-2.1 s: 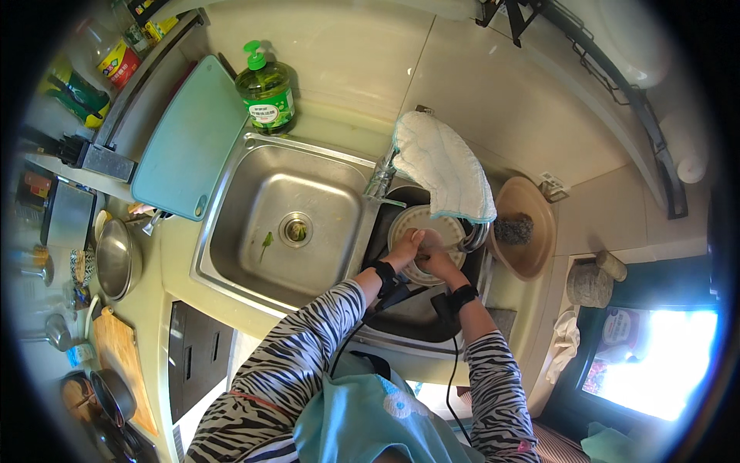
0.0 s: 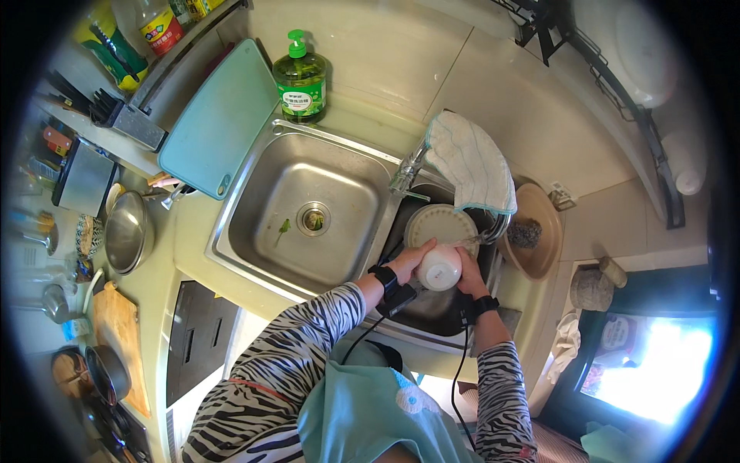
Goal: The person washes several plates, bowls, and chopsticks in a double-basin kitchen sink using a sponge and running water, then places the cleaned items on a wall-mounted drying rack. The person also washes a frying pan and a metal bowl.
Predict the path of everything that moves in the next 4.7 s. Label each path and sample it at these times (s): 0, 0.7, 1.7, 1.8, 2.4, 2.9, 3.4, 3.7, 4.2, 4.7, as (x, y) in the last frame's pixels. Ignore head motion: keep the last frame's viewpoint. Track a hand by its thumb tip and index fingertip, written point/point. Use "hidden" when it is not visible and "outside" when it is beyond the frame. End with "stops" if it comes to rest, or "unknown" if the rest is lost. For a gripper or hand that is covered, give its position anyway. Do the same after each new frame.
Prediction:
small pink and white bowl: (439, 269) (439, 264) (417, 276) (409, 283) outside outside outside stops
green dishwashing cloth: hidden hidden (443, 300) (445, 300) (431, 300) (432, 309) (453, 246) (440, 259) (416, 247) (466, 241)
left hand: (433, 240)/(441, 252) (431, 248)/(439, 255) (410, 273)/(430, 267) (404, 277)/(426, 278) unknown
right hand: (452, 252)/(450, 247) (442, 261)/(438, 251) (455, 279)/(448, 285) (453, 281)/(447, 288) (436, 287)/(434, 288) (440, 295)/(439, 295) (450, 260)/(454, 243) (422, 268)/(431, 258) (420, 259)/(420, 250) (459, 246)/(468, 234)

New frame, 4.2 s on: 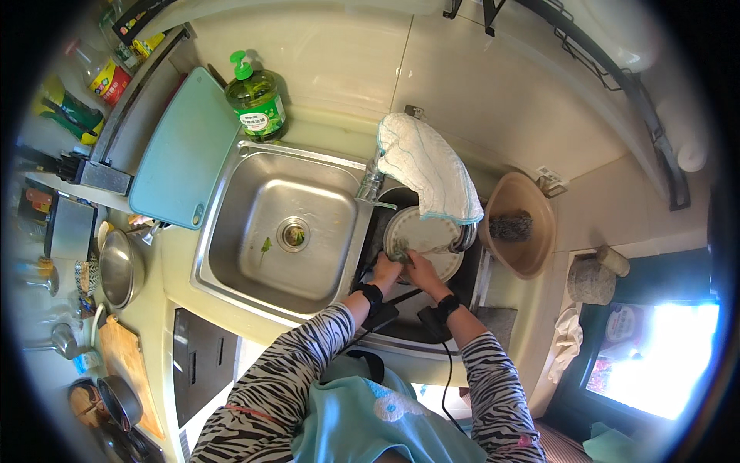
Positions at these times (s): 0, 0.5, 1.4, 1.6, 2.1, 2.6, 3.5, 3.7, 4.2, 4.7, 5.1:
large white bowl with brown patterned rim: (423, 244) (427, 245) (416, 283) (421, 281) (424, 279) (425, 262) (295, 232) (297, 235) (308, 244) stops
pink and white plate: hidden hidden (415, 246) (415, 246) (415, 246) (415, 246) (415, 246) (415, 246) (415, 242) (413, 272) (410, 286)
green dishwashing cloth: (400, 252) (453, 239) (409, 291) hidden hidden hidden (422, 298) (429, 289) (428, 290) (436, 311) (454, 317)
left hand: (397, 260)/(396, 255) (408, 259)/(401, 237) (391, 278)/(400, 264) (399, 265)/(404, 267) (421, 249)/(425, 235) (393, 240)/(400, 238) (287, 242)/(290, 230) (298, 252)/(296, 241) (321, 272)/(323, 266) (341, 242)/(342, 235) (399, 282)/(404, 253)
right hand: (406, 264)/(405, 254) (446, 245)/(455, 231) (413, 313)/(416, 303) (408, 317)/(413, 301) (428, 271)/(430, 257) (469, 260)/(455, 249) (431, 288)/(424, 285) (432, 274)/(432, 273) (431, 271)/(432, 278) (443, 290)/(437, 294) (455, 290)/(456, 302)

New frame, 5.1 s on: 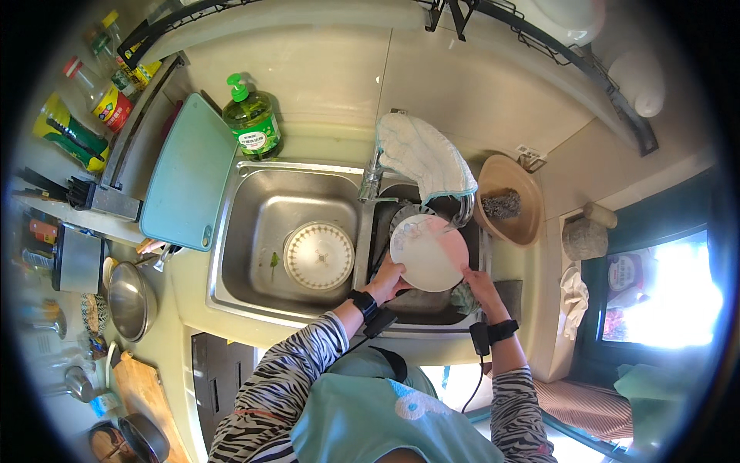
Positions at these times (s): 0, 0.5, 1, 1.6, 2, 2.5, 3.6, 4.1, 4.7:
pink and white plate: (429, 252) (416, 252) (419, 258) (424, 242) (439, 247) (425, 255) (398, 292) (476, 152) outside
green dishwashing cloth: (465, 297) (424, 261) (426, 239) (436, 246) (442, 251) (450, 258) hidden (424, 296) (424, 296)
left hand: (408, 272)/(408, 246) (399, 257)/(396, 242) (392, 252)/(401, 249) (429, 232)/(413, 212) (399, 233)/(409, 239) (397, 243)/(398, 243) (361, 264)/(370, 260) (327, 99)/(340, 58) outside
right hand: (461, 272)/(464, 283) (419, 278)/(420, 265) (427, 260)/(428, 240) (416, 270)/(425, 252) (459, 238)/(450, 234) (441, 273)/(447, 261) (433, 275)/(408, 286) (520, 177)/(499, 162) outside/(590, 10)

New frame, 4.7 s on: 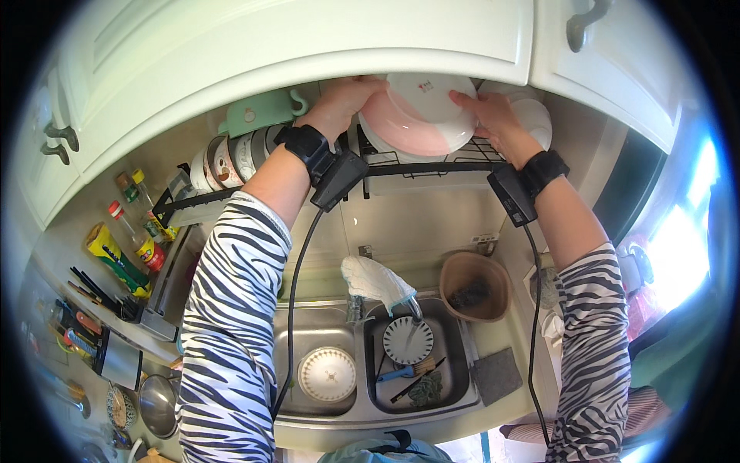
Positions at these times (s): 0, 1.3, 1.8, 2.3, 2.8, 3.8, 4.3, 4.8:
large white bowl with brown patterned rim: (327, 374) (330, 374) (309, 366) (375, 309) (420, 128) (419, 119) stops
pink and white plate: (417, 106) (415, 130) (415, 130) (415, 130) hidden hidden hidden hidden
left hand: (387, 81)/(383, 80) (347, 402)/(345, 399) (304, 370)/(306, 371) (310, 325)/(329, 306) (392, 104)/(396, 121) (400, 99)/(378, 109) (411, 94)/(373, 86) (403, 100)/(361, 97)
right hand: (450, 93)/(458, 103) (483, 342)/(485, 336) (425, 362)/(425, 356) (444, 320)/(427, 301) (472, 106)/(458, 110) (448, 98)/(457, 105) (459, 99)/(467, 103) (449, 97)/(463, 100)

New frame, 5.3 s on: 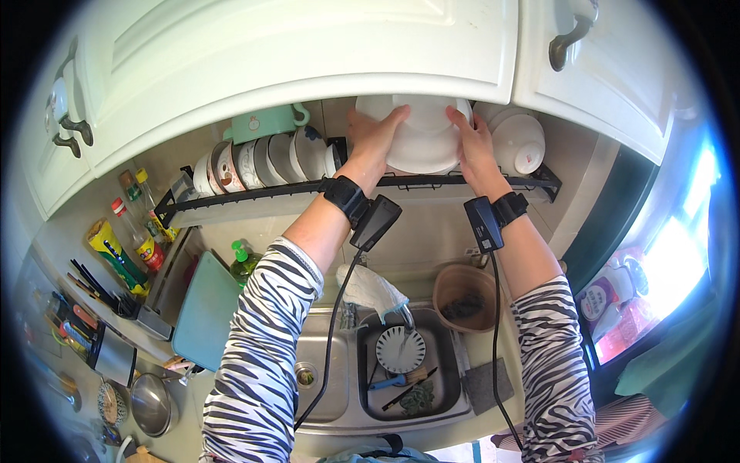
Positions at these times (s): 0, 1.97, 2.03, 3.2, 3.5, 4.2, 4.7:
large white bowl with brown patterned rim: (419, 131) (203, 453) outside outside stops
white bowl with dark striped rim: (400, 350) (400, 350) (400, 350) (400, 350) (404, 354) (408, 360) (412, 370)
green dishwashing cloth: (416, 398) hidden hidden (421, 407) (425, 403) (418, 378) (400, 377)
left hand: (405, 111)/(368, 107) outside outside (357, 385)/(364, 385) (398, 369)/(400, 367) (398, 373)/(394, 366) (398, 386)/(396, 368)
right hand: (450, 110)/(461, 112) (390, 394)/(376, 379) (396, 391)/(384, 377) (420, 399)/(424, 394) (428, 399)/(430, 394) (420, 381)/(419, 376) (404, 381)/(393, 374)

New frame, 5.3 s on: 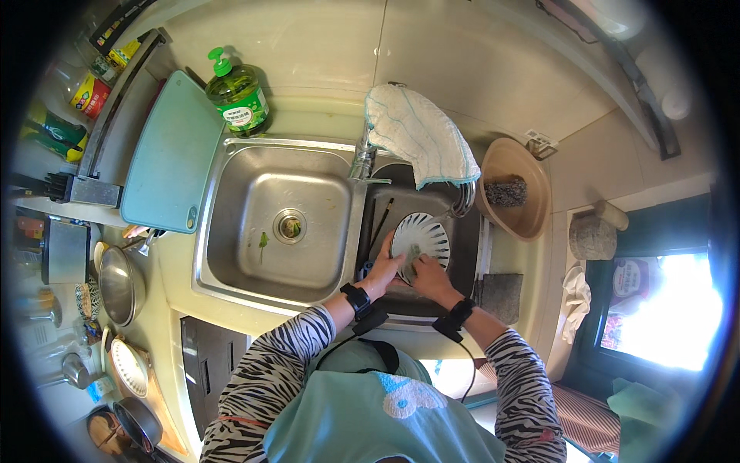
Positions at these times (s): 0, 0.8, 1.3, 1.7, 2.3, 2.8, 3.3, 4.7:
white bowl with dark striped rim: (421, 248) (420, 256) (414, 252) (413, 252) (420, 255) (422, 246) (411, 266) (422, 270)
green dishwashing cloth: (413, 259) (418, 234) (411, 266) (399, 243) hidden hidden hidden hidden
left hand: (404, 255)/(396, 232) (394, 245)/(400, 246) (384, 233)/(395, 234) (395, 229)/(398, 238) (412, 220)/(416, 221) (394, 230)/(404, 228) (404, 258)/(408, 251) (412, 276)/(418, 270)
right hand: (416, 278)/(415, 264) (419, 241)/(423, 227) (419, 277)/(415, 269) (399, 249)/(398, 249) (429, 244)/(427, 239) (458, 238)/(450, 239) (406, 238)/(406, 223) (449, 276)/(450, 261)

